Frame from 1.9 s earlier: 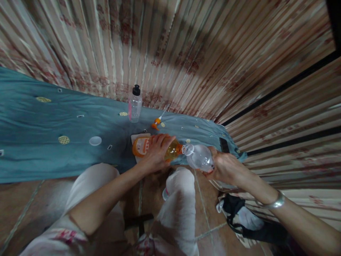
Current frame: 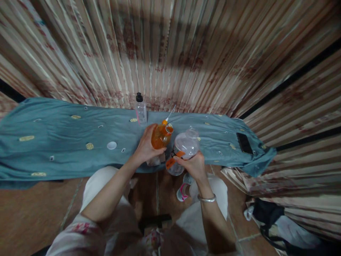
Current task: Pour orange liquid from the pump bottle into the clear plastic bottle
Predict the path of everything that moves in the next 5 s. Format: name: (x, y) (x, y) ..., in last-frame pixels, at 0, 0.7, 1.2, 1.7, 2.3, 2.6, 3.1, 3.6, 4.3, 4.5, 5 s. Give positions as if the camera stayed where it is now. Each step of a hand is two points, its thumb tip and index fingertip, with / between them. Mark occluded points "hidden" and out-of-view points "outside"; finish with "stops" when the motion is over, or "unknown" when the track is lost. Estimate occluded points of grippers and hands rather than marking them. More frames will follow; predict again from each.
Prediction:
orange soap bottle: (158, 140) (156, 140) (156, 141) (159, 142) (160, 144) (160, 145) (161, 145) stops
large clear plastic bottle with orange label: (184, 150) (177, 143) (176, 143) (191, 149) (197, 156) (202, 158) (206, 158) (208, 159) (209, 159) stops
left hand: (165, 148)/(158, 125) (165, 151)/(153, 124) (162, 148)/(155, 126) (166, 150)/(160, 128) (166, 154)/(161, 131) (167, 154)/(163, 131) (168, 155)/(165, 132) (170, 155)/(166, 132) stops
right hand: (174, 157)/(183, 149) (166, 149)/(186, 135) (167, 149)/(178, 137) (184, 158)/(188, 139) (194, 167)/(193, 147) (197, 169)/(196, 147) (204, 168)/(201, 147) (205, 168)/(203, 147) (207, 169)/(204, 148) stops

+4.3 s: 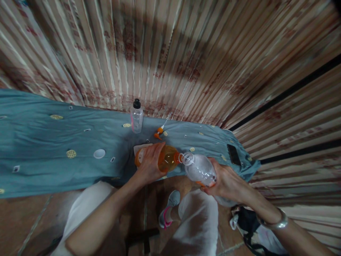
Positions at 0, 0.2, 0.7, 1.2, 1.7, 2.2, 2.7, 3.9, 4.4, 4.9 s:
large clear plastic bottle with orange label: (207, 176) (208, 175) (210, 177) (211, 177) (212, 178) stops
right hand: (205, 187)/(202, 163) (205, 186)/(202, 162) (208, 186)/(204, 165) (208, 186)/(205, 165) (211, 187)/(207, 165) (211, 187)/(208, 169) (213, 189)/(208, 169) stops

